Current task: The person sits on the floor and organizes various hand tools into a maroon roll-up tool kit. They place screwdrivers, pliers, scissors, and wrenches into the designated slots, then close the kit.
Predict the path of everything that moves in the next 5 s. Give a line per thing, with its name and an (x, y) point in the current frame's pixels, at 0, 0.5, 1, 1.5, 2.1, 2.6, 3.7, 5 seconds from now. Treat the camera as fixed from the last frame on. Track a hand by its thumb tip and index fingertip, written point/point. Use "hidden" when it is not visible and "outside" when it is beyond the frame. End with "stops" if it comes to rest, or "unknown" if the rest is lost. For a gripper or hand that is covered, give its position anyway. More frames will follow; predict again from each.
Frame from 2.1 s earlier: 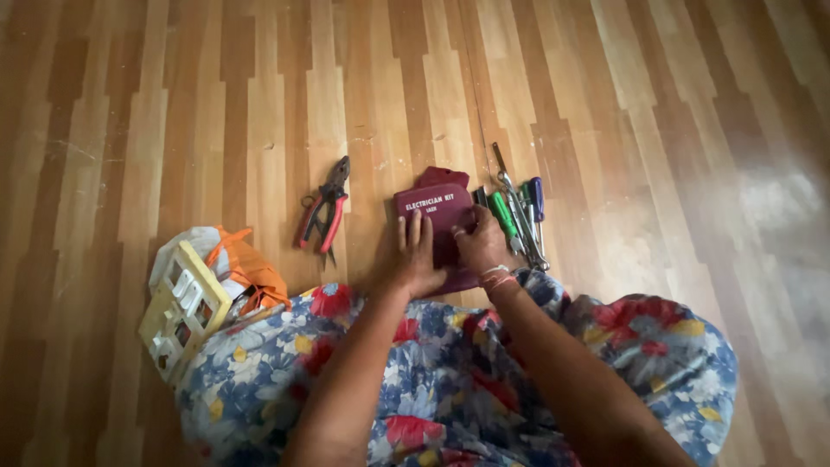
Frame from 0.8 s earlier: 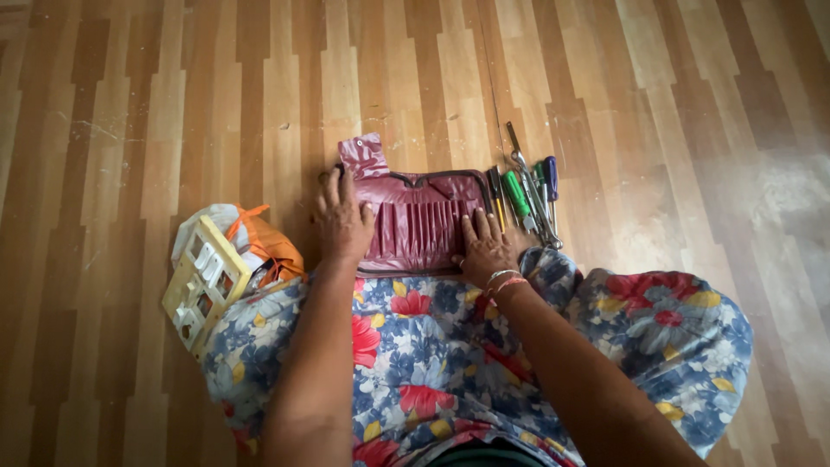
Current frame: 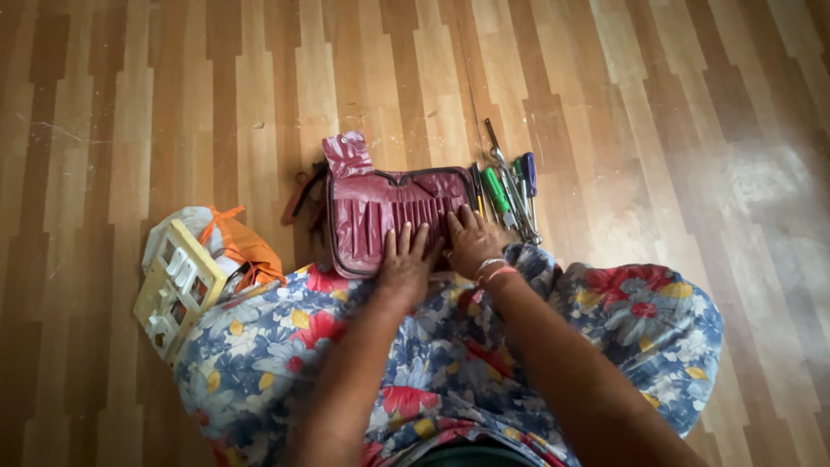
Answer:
large bright green screwdriver: (498, 196) (498, 196) (489, 188) (491, 190) (387, 152) (338, 164) (326, 184) (329, 202)
long steel ring wrench: (516, 196) (516, 196) (499, 180) (493, 177) (498, 203) stops
left hand: (442, 281)/(440, 237) (444, 287)/(444, 239) (449, 298)/(443, 249) (451, 303)/(444, 250) (448, 302)/(440, 249) (449, 302)/(432, 258) (446, 306)/(437, 257) (444, 304)/(439, 252)
right hand: (448, 252)/(451, 211) (514, 207)/(513, 200) (489, 203)/(504, 197) (484, 208)/(506, 204) (389, 167)/(409, 135) (341, 180)/(355, 140) (332, 198)/(332, 160) (444, 176)/(449, 165)

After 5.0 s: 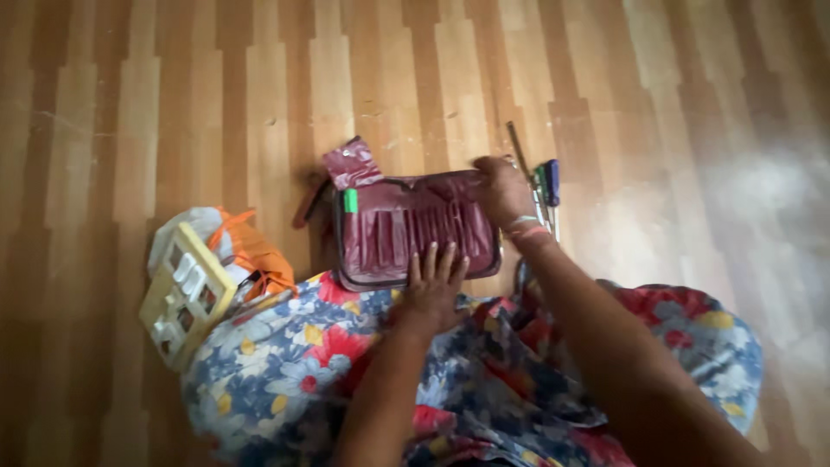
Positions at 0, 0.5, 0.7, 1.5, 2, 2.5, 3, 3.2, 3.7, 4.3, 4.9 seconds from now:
blue-handled screwdriver: (554, 197) (557, 185) (570, 189) (433, 131) (372, 123) (564, 187) (537, 177) stops
small dark green screwdriver: (541, 182) (541, 182) (541, 182) (541, 182) (541, 182) (541, 182) (540, 180) (542, 178) (555, 171) (375, 165) (370, 185)
left hand: (470, 311)/(464, 255) (473, 317)/(466, 254) (474, 301)/(469, 248) (458, 284)/(469, 246) (461, 285)/(469, 243) (471, 286)/(476, 248) (467, 285)/(472, 246) (468, 290)/(473, 249) (470, 284)/(475, 245) stops
right hand: (473, 177)/(477, 165) (549, 196)/(557, 198) (561, 194)/(569, 193) (443, 142)/(482, 103) (388, 138)/(399, 114) (571, 193)/(580, 181) (552, 184)/(552, 181) (553, 183)/(554, 186) (553, 162)/(556, 165) (377, 175)/(383, 146) (381, 196)/(372, 183)

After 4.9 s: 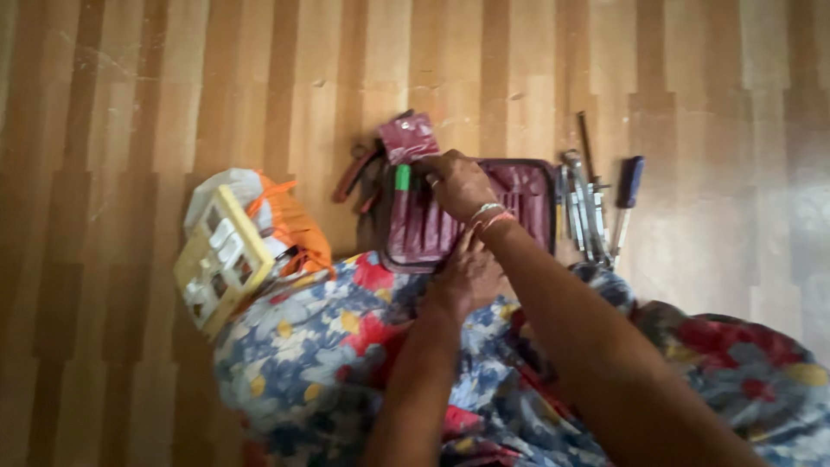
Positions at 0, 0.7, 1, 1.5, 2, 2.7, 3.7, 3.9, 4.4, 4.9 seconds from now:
small dark green screwdriver: (420, 164) (411, 189) stops
small clear tester screwdriver: hidden (593, 195) (592, 195) (580, 139) (429, 146) (424, 179) (420, 190) stops
steel screwdriver bit: hidden hidden hidden hidden hidden hidden hidden hidden (590, 196) (610, 188)
right hand: (430, 177)/(421, 162) (594, 198)/(604, 205) (595, 198)/(614, 204) (577, 153)/(593, 119) (427, 159)/(439, 127) (423, 178)/(429, 158) (602, 203)/(606, 205) (591, 214)/(593, 218) (591, 196)/(582, 188) (619, 173)/(609, 171)

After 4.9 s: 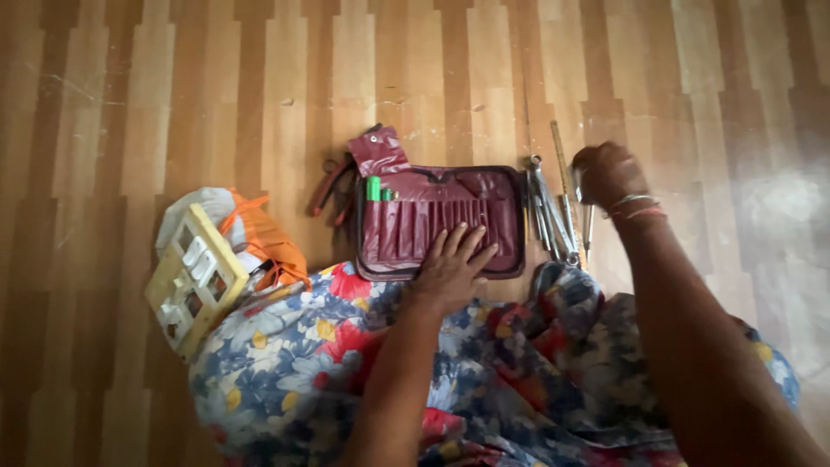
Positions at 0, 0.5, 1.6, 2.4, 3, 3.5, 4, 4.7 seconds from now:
steel screwdriver bit: (578, 185) (414, 167) (406, 191) stops
steel screwdriver bit: hidden hidden hidden hidden (532, 194) (537, 199) (560, 160) (422, 186)
right hand: (586, 171)/(577, 169) (429, 156)/(420, 148) (412, 187)/(407, 183) (566, 212)/(572, 209) (531, 207)/(535, 191) (539, 205)/(540, 203) (556, 154)/(560, 148) (424, 186)/(426, 172)

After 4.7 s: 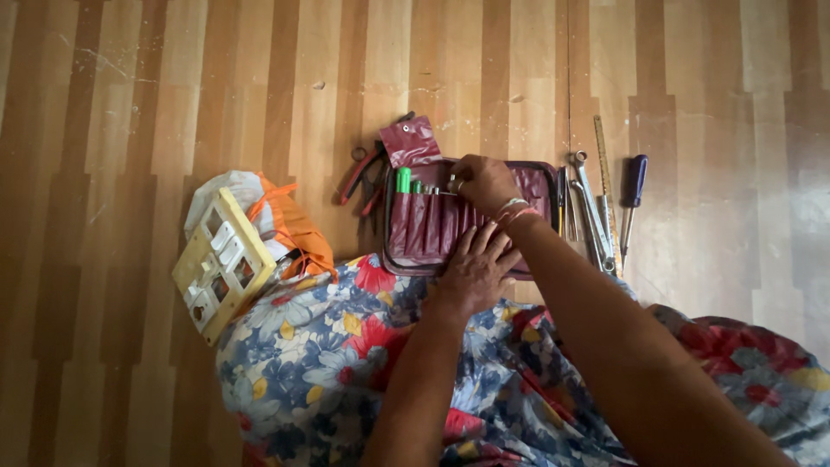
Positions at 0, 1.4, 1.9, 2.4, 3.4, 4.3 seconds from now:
long flat steel bit: hidden (563, 142) (463, 149) (454, 165) (454, 185) (454, 185)
thin black and yellow screwdriver: (562, 205) hidden hidden hidden (557, 203) (587, 145)
right hand: (454, 185)/(456, 170) (547, 173)/(545, 173) (461, 170)/(468, 160) (459, 188)/(462, 130) (561, 212)/(569, 215) (570, 165)/(579, 158)

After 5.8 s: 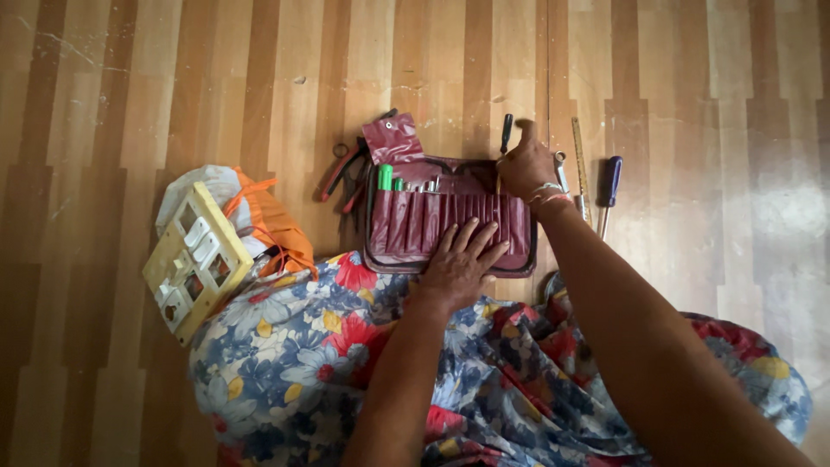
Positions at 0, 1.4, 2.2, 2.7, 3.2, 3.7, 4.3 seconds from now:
thin black and yellow screwdriver: (502, 153) (506, 180) (500, 184) (500, 184) (500, 184) (500, 184) hidden
thin steel rod bit: hidden hidden hidden hidden (571, 206) (574, 198) (472, 166)
long steel ring wrench: (564, 182) (564, 182) (564, 182) (583, 214) (570, 206) stops
right hand: (507, 161)/(522, 122) (509, 178)/(505, 163) (574, 215)/(582, 216) (561, 212)/(580, 210) (571, 208)/(563, 198) (574, 203)/(577, 196) (482, 152)/(486, 151)

